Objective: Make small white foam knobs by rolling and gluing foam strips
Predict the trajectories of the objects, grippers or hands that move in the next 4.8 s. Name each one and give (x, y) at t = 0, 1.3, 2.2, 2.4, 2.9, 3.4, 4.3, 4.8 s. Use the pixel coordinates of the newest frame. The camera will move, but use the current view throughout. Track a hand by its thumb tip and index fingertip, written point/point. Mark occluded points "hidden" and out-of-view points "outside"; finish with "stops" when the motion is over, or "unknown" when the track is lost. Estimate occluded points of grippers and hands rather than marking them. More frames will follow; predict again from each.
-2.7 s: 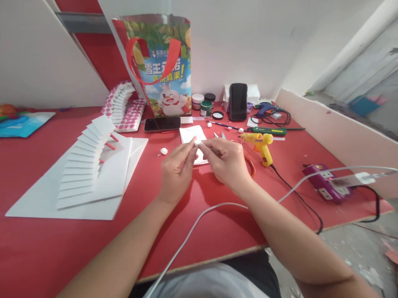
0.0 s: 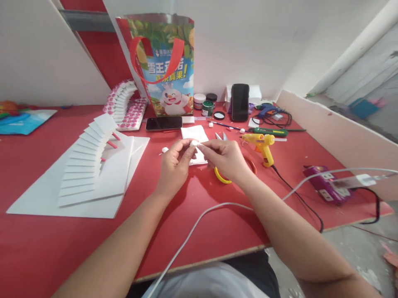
rolled white foam strip: (195, 143) (195, 145) (199, 147) (198, 147) (201, 148) (199, 147) (198, 151) (201, 155)
left hand: (196, 146)/(198, 144) (197, 147)/(199, 145) (200, 149)/(203, 144) (200, 149)/(202, 145) (200, 148)/(202, 145) (200, 148)/(202, 145) (203, 154)/(199, 150) (204, 157)/(208, 151)
right hand: (198, 147)/(197, 155) (201, 150)/(202, 158) (202, 149)/(201, 158) (200, 148)/(201, 157) (205, 137)/(203, 148) (204, 146)/(203, 152) (205, 153)/(202, 165) (207, 156)/(209, 167)

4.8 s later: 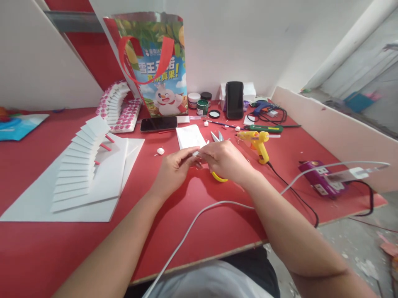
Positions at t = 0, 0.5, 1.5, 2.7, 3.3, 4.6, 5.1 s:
rolled white foam strip: (195, 154) (177, 147) (196, 152) (187, 147) (186, 147) (188, 148) (189, 148)
yellow hot glue gun: (257, 141) (257, 141) (257, 141) (255, 135) (221, 142) stops
left hand: (198, 156)/(202, 150) (182, 150)/(183, 150) (197, 154)/(199, 152) (191, 146)/(190, 149) (190, 145)/(187, 151) (190, 147)/(189, 152) (191, 148)/(190, 152)
right hand: (202, 155)/(203, 166) (209, 131)/(208, 146) (197, 148)/(199, 152) (248, 144)/(254, 148) (215, 150)/(218, 160) (212, 152)/(220, 163) (212, 152)/(221, 163)

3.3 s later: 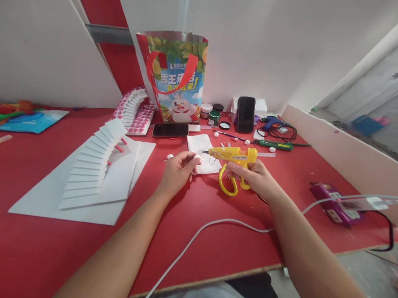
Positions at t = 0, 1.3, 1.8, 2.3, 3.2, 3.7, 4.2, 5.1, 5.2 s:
rolled white foam strip: (198, 157) (199, 159) (200, 159) (199, 158) (201, 157) (203, 160) (208, 160) (205, 161) (204, 161)
yellow hot glue gun: (236, 157) (234, 159) (235, 158) (234, 159) (255, 148) (262, 155) (266, 157) stops
left hand: (203, 156)/(199, 161) (202, 158)/(200, 162) (203, 159)/(200, 162) (202, 159)/(199, 162) (204, 160)/(201, 164) (206, 162)/(203, 164) (208, 163)/(208, 164) stops
right hand: (229, 164)/(229, 174) (225, 166)/(230, 177) (225, 166)/(231, 177) (225, 167)/(231, 177) (242, 152)/(245, 167) (248, 162)/(264, 169) (253, 164)/(248, 169) (216, 165)/(202, 157) (218, 166)/(200, 158)

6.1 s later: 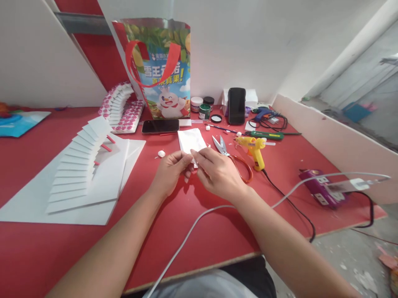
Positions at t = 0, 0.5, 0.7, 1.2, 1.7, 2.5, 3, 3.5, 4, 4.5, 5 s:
left hand: (195, 154)/(191, 164) (196, 154)/(191, 165) (197, 154)/(192, 167) (199, 156)/(194, 166) (196, 156)/(193, 160) (197, 159)/(200, 150) (198, 160)/(201, 153) (198, 160)/(198, 154) (198, 158)/(200, 153) (198, 160)/(197, 161) (195, 160)/(194, 159)
right hand: (199, 166)/(190, 153) (196, 167)/(192, 163) (198, 167)/(195, 166) (198, 167)/(195, 167) (205, 158)/(194, 140) (203, 157)/(206, 153) (200, 159)/(204, 160) (199, 159)/(204, 156) (206, 155)/(205, 155) (200, 160)/(201, 162) (215, 148)/(219, 157)

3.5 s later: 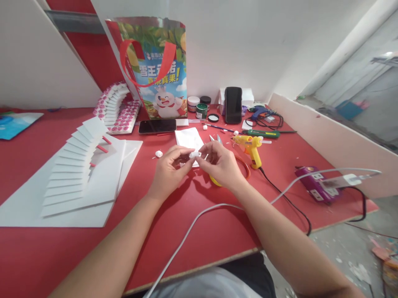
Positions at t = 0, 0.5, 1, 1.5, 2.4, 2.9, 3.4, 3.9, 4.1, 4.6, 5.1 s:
rolled white foam strip: (195, 154) (196, 155) (195, 161) (195, 160) (186, 151) (186, 152) (188, 154) (188, 153) (188, 153) (188, 154) (185, 151)
yellow hot glue gun: (251, 145) (251, 145) (251, 145) (251, 145) (244, 134) (224, 152) stops
left hand: (195, 159)/(196, 153) (196, 158)/(197, 152) (196, 159)/(194, 160) (193, 159)/(192, 159) (185, 151)/(183, 151) (186, 151)/(184, 150) (187, 152)/(185, 152) (188, 152)/(185, 151) (188, 152)/(185, 151) (188, 152)/(186, 151) (185, 150)/(183, 149)
right hand: (196, 158)/(201, 155) (203, 154)/(202, 154) (198, 159)/(198, 161) (212, 147)/(216, 156) (233, 144)/(232, 150) (215, 159)/(225, 172) stops

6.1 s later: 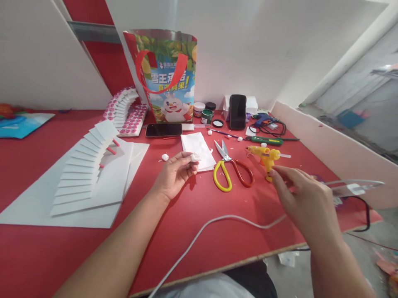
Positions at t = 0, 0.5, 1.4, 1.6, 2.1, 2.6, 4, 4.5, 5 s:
rolled white foam strip: (195, 158) (196, 158) (197, 162) (197, 165) (200, 163) (204, 165) stops
left hand: (194, 157)/(192, 157) (196, 159)/(196, 158) (194, 163)/(197, 161) (195, 165)/(195, 164) (200, 162)/(198, 162) (204, 164)/(205, 161) (205, 166)/(204, 163) (204, 166)/(203, 165) (204, 164)/(204, 161)
right hand: (272, 172)/(269, 169) (206, 162)/(195, 157) (209, 162)/(194, 159) (211, 163)/(193, 162) (213, 161)/(201, 163) (204, 163)/(209, 164) (206, 163)/(210, 165) (200, 164)/(207, 166) (210, 156)/(209, 163)

